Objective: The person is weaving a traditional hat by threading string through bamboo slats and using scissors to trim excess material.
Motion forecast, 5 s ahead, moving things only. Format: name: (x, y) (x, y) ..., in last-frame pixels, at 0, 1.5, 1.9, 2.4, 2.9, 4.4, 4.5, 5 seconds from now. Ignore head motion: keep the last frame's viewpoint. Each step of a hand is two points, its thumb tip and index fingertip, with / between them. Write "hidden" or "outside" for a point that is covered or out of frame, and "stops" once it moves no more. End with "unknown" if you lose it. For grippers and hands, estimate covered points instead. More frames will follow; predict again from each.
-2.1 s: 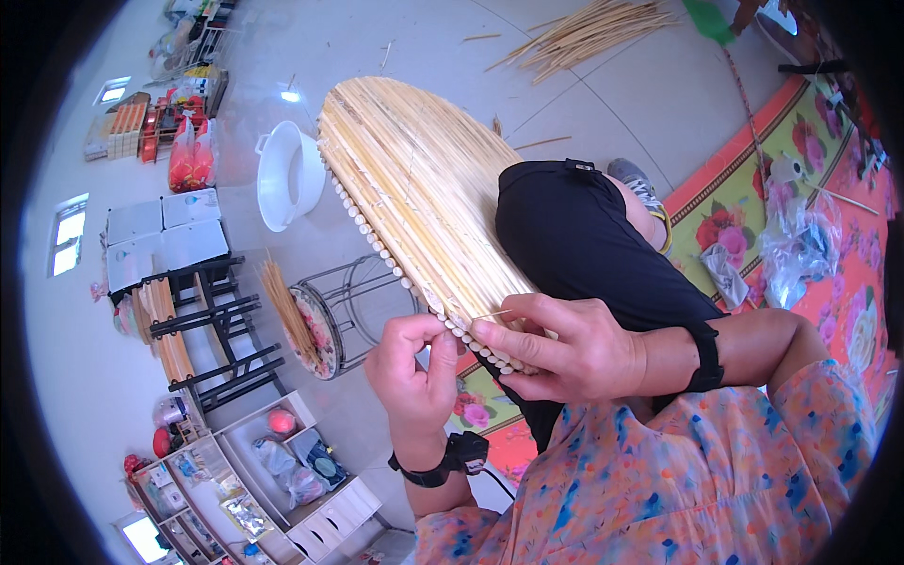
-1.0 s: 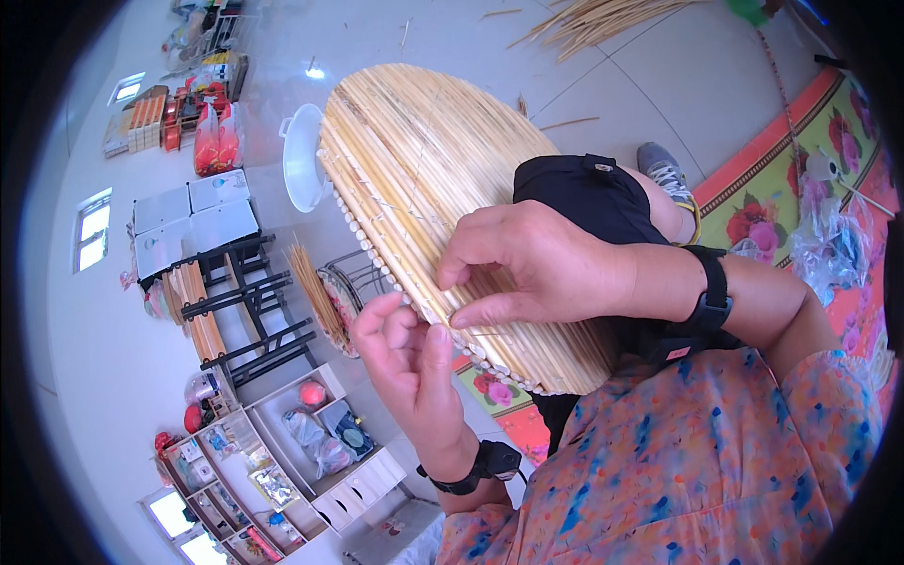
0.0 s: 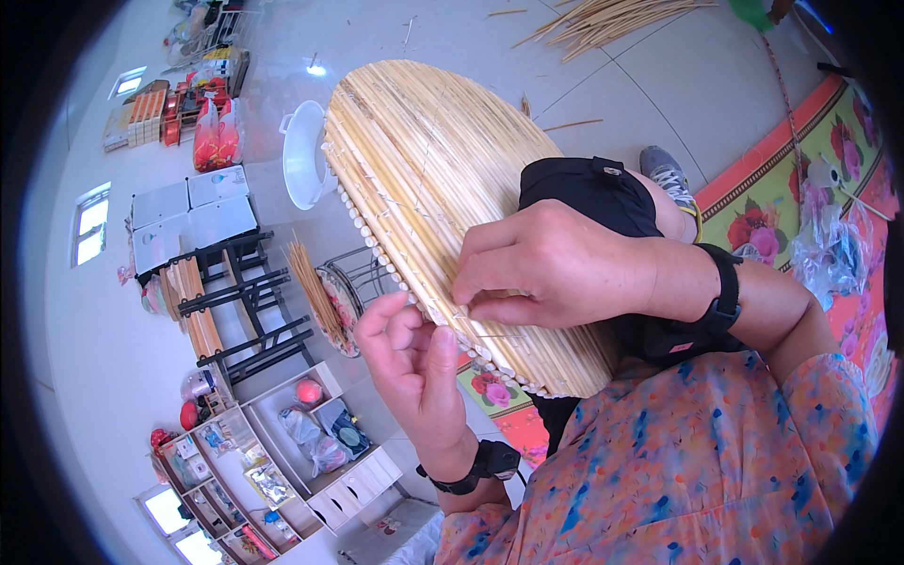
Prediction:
round woven bamboo mat: (449, 209) (444, 203) (440, 209) (446, 227) (450, 255) (458, 253) (446, 234) (447, 213)
needle with white string: (487, 335) (489, 331) (491, 333) (517, 315) (660, 199) (520, 319) (515, 325) (495, 338)
left hand: (442, 331)/(397, 294) (446, 327)/(398, 287) (448, 328)/(401, 287) (453, 317)/(403, 281) (463, 315)/(449, 297) (456, 318)/(450, 312) (452, 322)/(446, 317) (451, 337)/(444, 326)
right hand: (485, 314)/(475, 299) (482, 309)/(483, 294) (482, 306)/(478, 299) (487, 95)/(510, 91) (615, 81)/(618, 75) (463, 280)/(430, 275) (458, 290)/(423, 283) (464, 299)/(417, 302)

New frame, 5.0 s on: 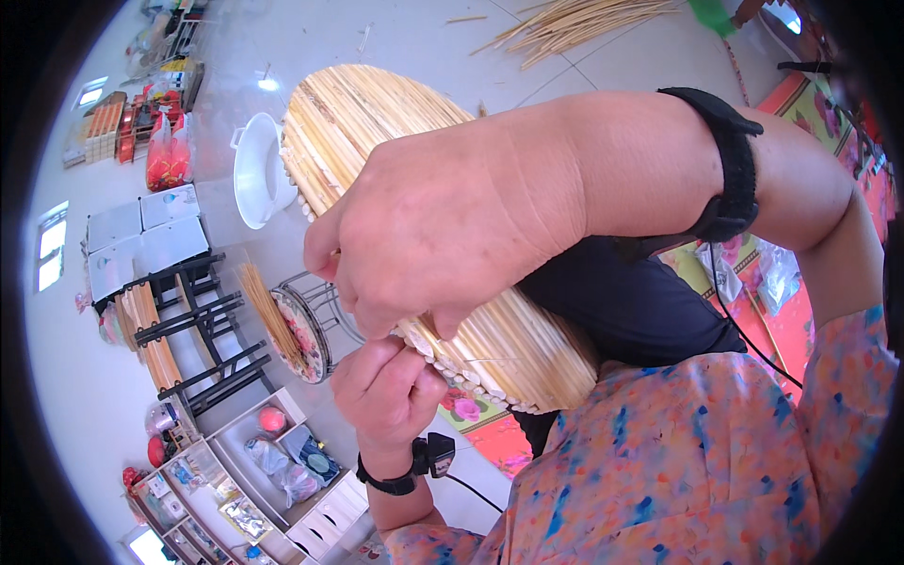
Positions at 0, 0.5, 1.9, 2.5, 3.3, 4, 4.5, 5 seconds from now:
round woven bamboo mat: (417, 226) (447, 271) (420, 243) (416, 289) (415, 282) (416, 273) (471, 242) (439, 263)
needle with white string: (483, 360) (513, 314) hidden (466, 289) (474, 310) (463, 292) stops
left hand: (428, 361)/(420, 350) (401, 377)/(356, 348) (398, 364)/(367, 352) (477, 297)/(463, 281) (468, 317)/(450, 320) (447, 312)/(433, 303) (503, 370)/(501, 374) (528, 352)/(528, 353)
right hand: (444, 319)/(391, 327) (474, 303)/(435, 287) (431, 149)/(497, 138) (501, 298)/(520, 277) (501, 311)/(519, 296) (506, 292)/(523, 273) (556, 222)/(558, 202) (524, 260)/(538, 245)

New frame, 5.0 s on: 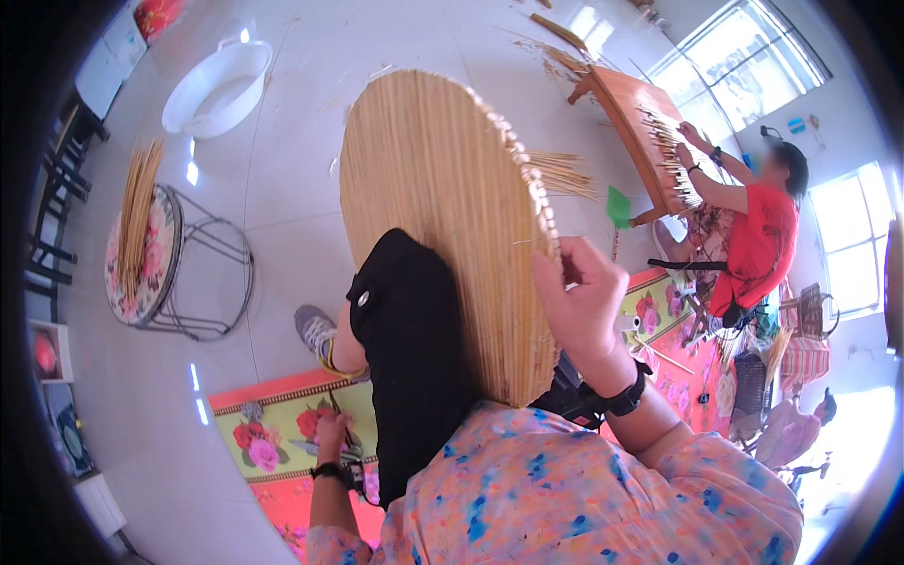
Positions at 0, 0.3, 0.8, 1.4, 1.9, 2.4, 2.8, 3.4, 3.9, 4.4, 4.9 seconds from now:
round woven bamboo mat: (459, 233) (471, 236) (474, 227) (473, 224) (456, 243) (459, 234) (468, 231) (465, 213) (458, 210) (464, 216) (470, 224)
rusty metal pliers: (339, 415) (278, 320) (515, 286) (535, 281) (403, 323) (325, 414) hidden hidden hidden hidden hidden
needle with white string: (520, 243) (520, 243) (520, 243) (502, 242) (461, 316) (504, 255) (504, 255) (512, 244) (511, 230) (514, 225) (517, 216)
left hand: (344, 414)/(342, 416) (285, 340)/(282, 309) (478, 323)/(462, 325) (504, 318)/(494, 314) (373, 371)/(366, 365) (335, 417)/(327, 419) (334, 291)/(328, 272) (497, 267)/(492, 254) (505, 249)/(505, 242) (482, 216)/(487, 195) (476, 201)/(436, 132)
right hand: (541, 256)/(551, 253) (536, 262)/(552, 255) (533, 256)/(547, 255) (533, 258)/(543, 257) (522, 254)/(537, 248) (541, 245)/(552, 240) (540, 257)/(552, 250) (536, 262)/(548, 250) (528, 260)/(544, 243) stops

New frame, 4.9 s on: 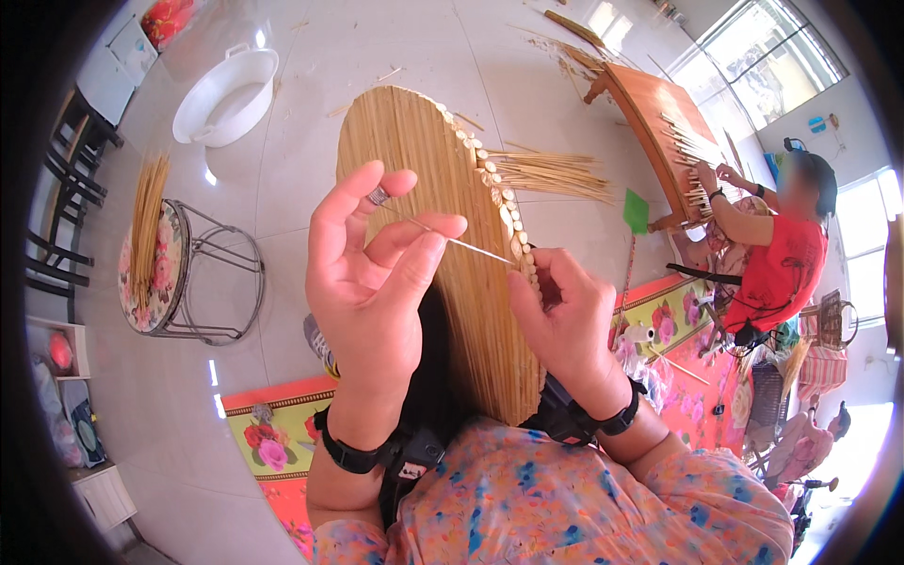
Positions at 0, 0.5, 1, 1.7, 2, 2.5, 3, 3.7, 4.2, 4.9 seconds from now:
needle with white string: (475, 250) (472, 252) (484, 274) (485, 273) (476, 260) (486, 265) stops
left hand: (431, 234)/(380, 163) (415, 244)/(228, 198) (438, 274)/(340, 186) (460, 277)/(444, 275) (456, 285)/(461, 256) (448, 293)/(461, 269) (447, 289)/(459, 272) (447, 289)/(460, 272) (447, 291)/(460, 274) (435, 290)/(452, 272)
right hand: (511, 277)/(527, 267) (507, 279)/(524, 268) (507, 280)/(527, 264) (514, 275)/(534, 244) (521, 275)/(530, 250) (520, 277)/(530, 250) (507, 279)/(528, 249) (507, 278)/(528, 247) (507, 281)/(526, 249) (499, 285)/(521, 247)

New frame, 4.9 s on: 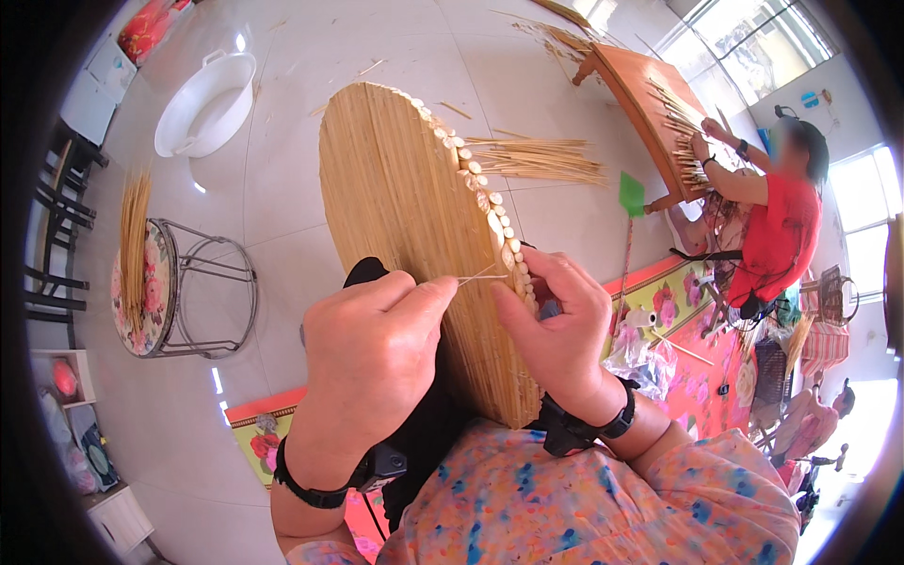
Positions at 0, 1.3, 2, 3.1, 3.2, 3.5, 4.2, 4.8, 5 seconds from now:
round woven bamboo mat: (427, 243) (398, 257) (396, 266) (377, 257) (378, 256) (379, 257) (379, 258) (416, 275) (418, 266)
needle with white string: (479, 275) (391, 346) (380, 351) (402, 344) (403, 343) (407, 343) (413, 347) (438, 296) (438, 296)
left hand: (426, 302)/(444, 282) (317, 385)/(324, 356) (312, 395)/(316, 370) (340, 373)/(343, 349) (340, 373)/(343, 349) (346, 369)/(348, 348) (352, 367)/(354, 348) (279, 401)/(269, 390) (336, 430)/(325, 427)
right hand: (495, 289)/(516, 248) (431, 403)/(418, 311) (415, 412)/(400, 322) (422, 406)/(405, 318) (424, 403)/(406, 319) (426, 401)/(408, 321) (424, 406)/(406, 321) (504, 318)/(495, 257) (531, 294)/(517, 241)

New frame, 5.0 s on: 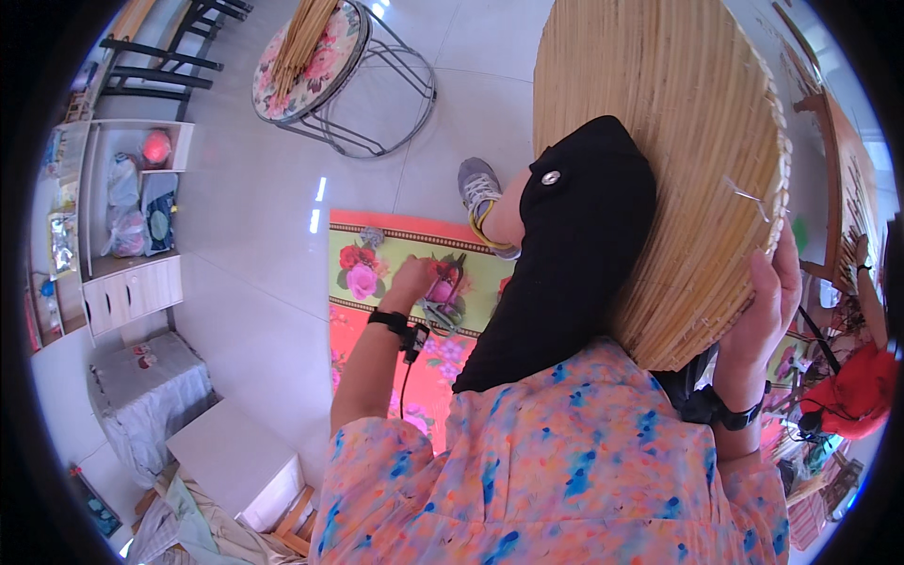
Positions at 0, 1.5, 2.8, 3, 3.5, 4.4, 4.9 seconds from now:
round woven bamboo mat: (671, 162) (687, 145) (684, 145) (684, 146) (695, 148) (695, 138) (711, 139)
rusty metal pliers: (451, 280) (700, 230) (705, 232) (704, 229) (715, 225) (696, 229) (678, 231)
needle with white string: (746, 195) (745, 193) (741, 193) (739, 192) (740, 189) (719, 187) (699, 193)
left hand: (436, 275)/(427, 267) (678, 274)/(673, 274) (686, 269)/(682, 265) (687, 266)/(684, 259) (704, 266)/(696, 264) (679, 278)/(667, 273) (629, 276)/(611, 278)
right hand: (759, 255)/(760, 204) (739, 244)/(772, 242) (731, 244)/(773, 241) (731, 244)/(772, 240) (743, 237)/(784, 234) (744, 173)/(778, 176) (725, 171)/(755, 176)

